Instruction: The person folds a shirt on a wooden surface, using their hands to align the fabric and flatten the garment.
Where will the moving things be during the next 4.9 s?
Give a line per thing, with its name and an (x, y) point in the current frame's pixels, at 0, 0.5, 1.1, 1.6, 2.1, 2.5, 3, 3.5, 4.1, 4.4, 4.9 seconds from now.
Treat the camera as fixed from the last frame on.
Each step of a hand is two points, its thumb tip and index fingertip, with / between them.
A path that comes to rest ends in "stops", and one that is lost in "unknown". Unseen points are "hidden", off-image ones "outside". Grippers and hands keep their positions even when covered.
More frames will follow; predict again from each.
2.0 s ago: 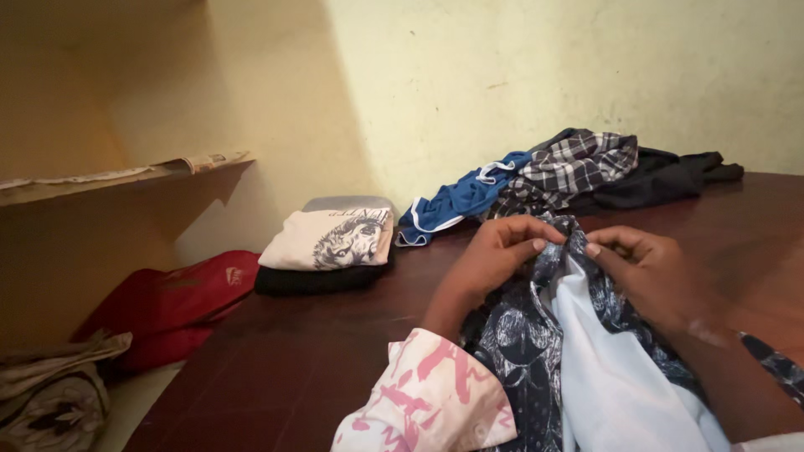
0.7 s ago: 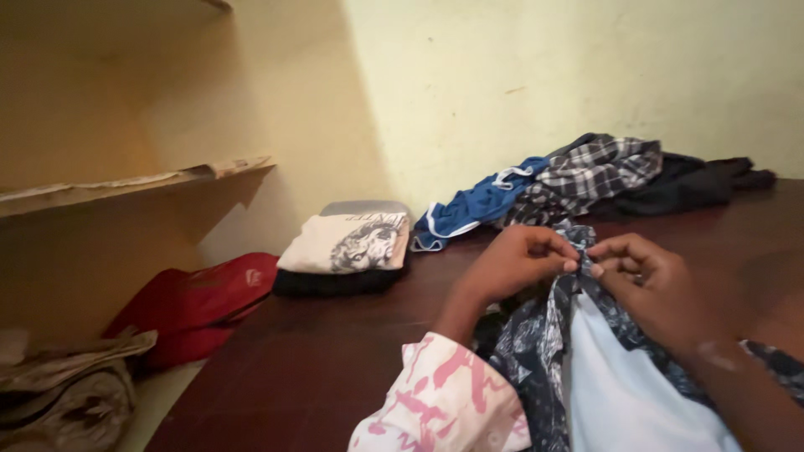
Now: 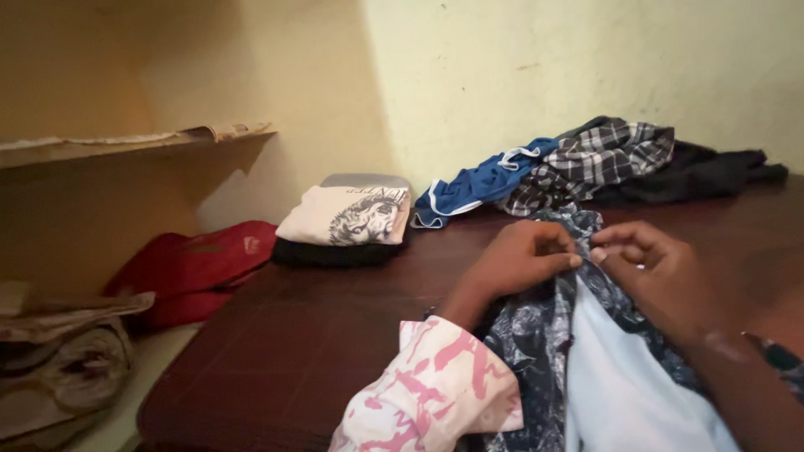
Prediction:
left hand: (577, 264)/(568, 260) (556, 235)/(546, 230) (568, 243)/(560, 236) (575, 246)/(563, 239) (588, 275)/(584, 247) (584, 269)/(582, 246) (587, 270)/(583, 243) (576, 263)/(577, 244) (581, 265)/(578, 239) (583, 269)/(570, 237) (594, 270)/(598, 255)
right hand: (599, 257)/(595, 243) (594, 273)/(589, 273) (597, 274)/(594, 272) (596, 272)/(586, 274) (596, 269)/(590, 270) (600, 263)/(594, 271) (603, 265)/(593, 270) (595, 270)/(592, 265) (594, 271)/(594, 271) (600, 263)/(602, 268) (617, 254)/(632, 250)

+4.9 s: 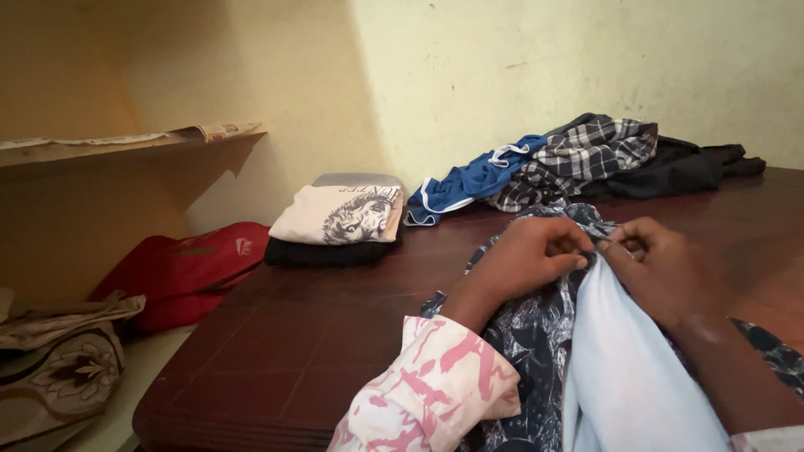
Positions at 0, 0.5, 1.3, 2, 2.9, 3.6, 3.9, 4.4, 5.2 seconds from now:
black and white patterned shirt: (585, 339) (589, 341) (594, 336) (592, 341) (584, 342) (585, 339) (585, 339) (578, 337) (566, 320)
left hand: (583, 264)/(586, 249) (581, 258)/(573, 238) (584, 261)/(586, 229) (581, 255)/(574, 246) (577, 252)/(566, 245) (578, 247)/(566, 241) (579, 247)/(565, 242) (573, 253)/(562, 245) (567, 239)/(570, 231)
right hand: (605, 248)/(620, 245) (597, 249)/(592, 245) (602, 252)/(595, 249) (595, 262)/(592, 249) (594, 258)/(597, 244) (594, 249)/(601, 237) (595, 249)/(603, 244) (591, 254)/(595, 242) (594, 246)/(599, 239)

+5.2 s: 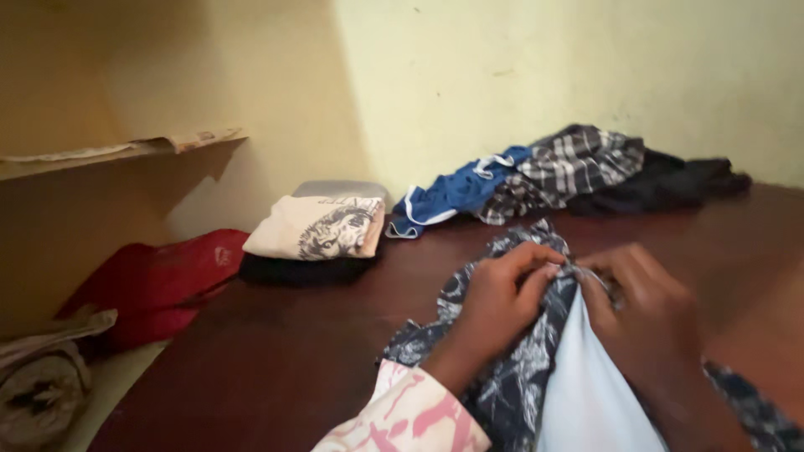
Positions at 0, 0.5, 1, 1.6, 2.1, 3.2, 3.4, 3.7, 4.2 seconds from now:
black and white patterned shirt: (550, 358) (573, 387) (561, 378) (560, 375) (565, 382) (568, 377) (566, 376) (576, 376) (575, 383)
left hand: (552, 268)/(555, 258) (576, 302)/(569, 275) (547, 276)/(547, 263) (528, 261)/(529, 250) (528, 269)/(526, 262) (555, 387)/(556, 361) (537, 374)/(543, 364) (529, 379)/(543, 367) (567, 396)/(571, 377)
right hand: (581, 276)/(587, 268) (589, 280)/(592, 272) (571, 290)/(572, 280) (583, 300)/(571, 305) (587, 304)/(589, 321) (631, 333)/(624, 328) (632, 341)/(635, 336) (706, 400)/(720, 377) (669, 383)/(668, 370)

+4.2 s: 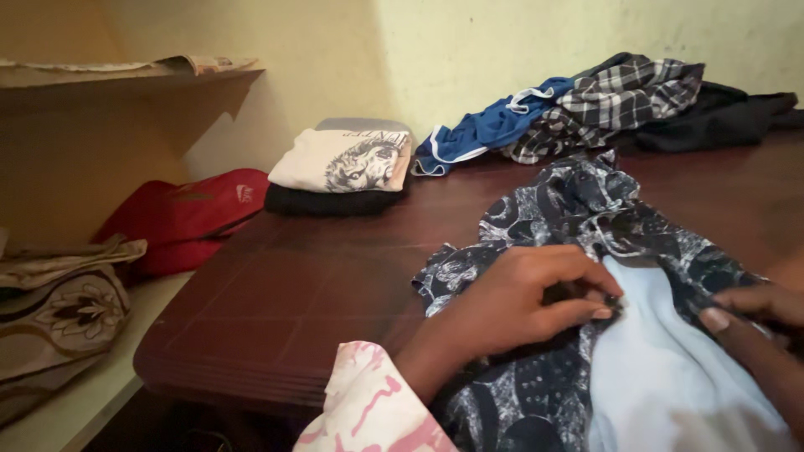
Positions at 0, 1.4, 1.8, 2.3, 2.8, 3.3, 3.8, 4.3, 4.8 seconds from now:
left hand: (604, 315)/(609, 298) (618, 307)/(613, 297) (612, 307)/(611, 300) (619, 312)/(621, 289) (620, 314)/(604, 301) (622, 318)/(600, 309) (635, 319)/(610, 304) (637, 317)/(630, 297) (635, 327)/(628, 311)
right hand: (703, 315)/(703, 303) (634, 314)/(637, 285) (627, 323)/(640, 291) (641, 320)/(648, 294) (645, 322)/(655, 301) (653, 324)/(659, 307) (651, 314)/(658, 307) (656, 313)/(658, 299) (649, 322)/(648, 308)

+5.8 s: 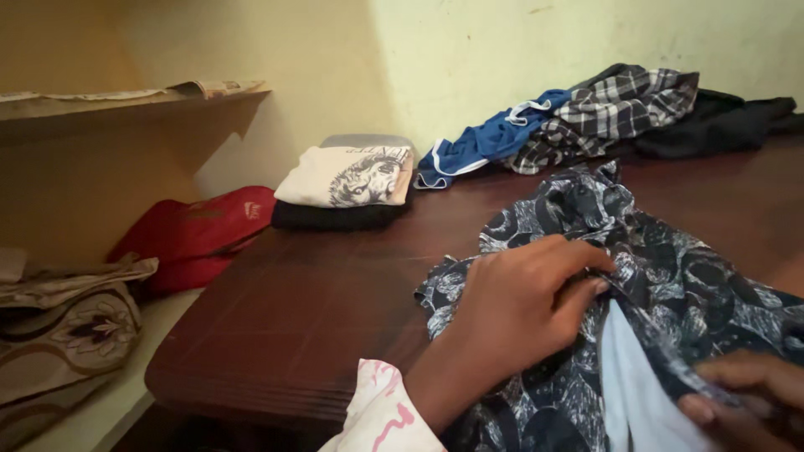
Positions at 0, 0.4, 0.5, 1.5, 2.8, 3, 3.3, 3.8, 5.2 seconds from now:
black and white patterned shirt: (603, 319) (613, 320) (611, 320) (616, 325) (617, 332) stops
left hand: (601, 288)/(605, 272) (621, 337)/(596, 285) (647, 394)/(594, 327) outside/(667, 340) (586, 368)/(634, 353) (588, 370)/(614, 361) (578, 355)/(589, 351) (592, 376)/(625, 386) outside/(723, 381)
right hand: (699, 391)/(709, 368) (723, 378)/(731, 367) (714, 378)/(733, 369) (709, 385)/(700, 361) (759, 400)/(769, 403) (775, 399)/(756, 391) (781, 440)/(766, 415) (770, 438)/(762, 421) (754, 413)/(750, 400)

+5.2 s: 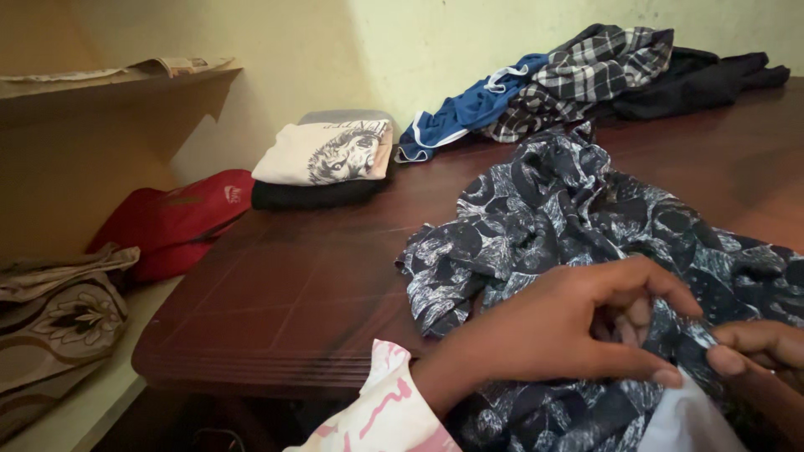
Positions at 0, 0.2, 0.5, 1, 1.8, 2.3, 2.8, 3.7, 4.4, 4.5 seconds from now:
left hand: (686, 386)/(686, 320) (680, 383)/(675, 310) (656, 364)/(653, 277) (643, 339)/(638, 302) (644, 352)/(657, 326) (635, 350)/(665, 328) (666, 366)/(679, 341) (673, 354)/(675, 338) (681, 357)/(671, 356) (682, 356)/(681, 346)
right hand: (720, 358)/(717, 347) (715, 358)/(707, 346) (714, 385)/(690, 349) (722, 384)/(714, 373) (691, 383)/(700, 369) (722, 364)/(740, 368) (701, 367)/(723, 371) (707, 377)/(725, 369) (683, 373)/(709, 362) (678, 372)/(699, 367)

